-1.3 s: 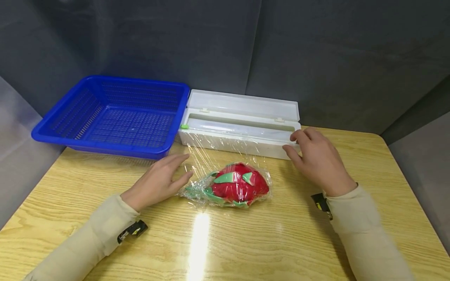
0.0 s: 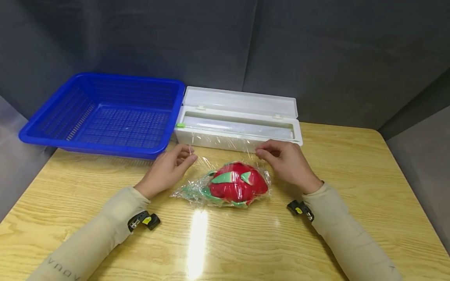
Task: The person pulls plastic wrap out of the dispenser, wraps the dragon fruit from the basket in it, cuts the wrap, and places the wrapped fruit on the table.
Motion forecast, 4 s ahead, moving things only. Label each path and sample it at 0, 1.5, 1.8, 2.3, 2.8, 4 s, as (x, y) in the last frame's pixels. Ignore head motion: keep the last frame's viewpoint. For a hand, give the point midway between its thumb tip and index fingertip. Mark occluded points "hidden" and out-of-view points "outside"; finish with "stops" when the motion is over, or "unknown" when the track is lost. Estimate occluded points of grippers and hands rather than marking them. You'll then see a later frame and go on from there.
clear plastic wrap sheet: (225, 170) (229, 175) (229, 175) (231, 176) (232, 178) (232, 181)
left hand: (202, 154) (205, 167) (204, 167) (208, 170) (207, 172) (214, 191)
right hand: (262, 152) (277, 155) (276, 158) (275, 160) (277, 162) (269, 174)

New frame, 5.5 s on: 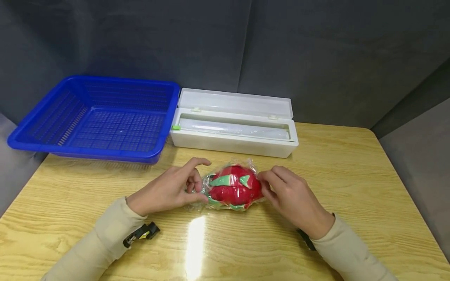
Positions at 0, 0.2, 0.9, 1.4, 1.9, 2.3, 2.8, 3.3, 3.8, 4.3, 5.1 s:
left hand: (216, 183) (218, 182) (222, 189) (218, 194) (218, 195) (227, 179) (245, 182) (246, 185) (238, 185) (235, 186) (214, 190)
right hand: (266, 182) (264, 180) (264, 184) (263, 189) (266, 187) (260, 173) (247, 179) (246, 188) (251, 186) (251, 186) (261, 187)

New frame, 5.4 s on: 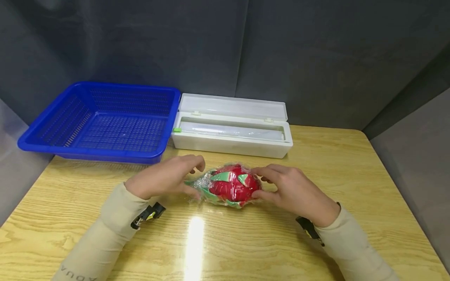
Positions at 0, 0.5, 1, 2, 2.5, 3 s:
left hand: (210, 188) (207, 184) (199, 188) (194, 186) (195, 185) (194, 183)
right hand: (257, 184) (257, 185) (259, 186) (266, 192) stops

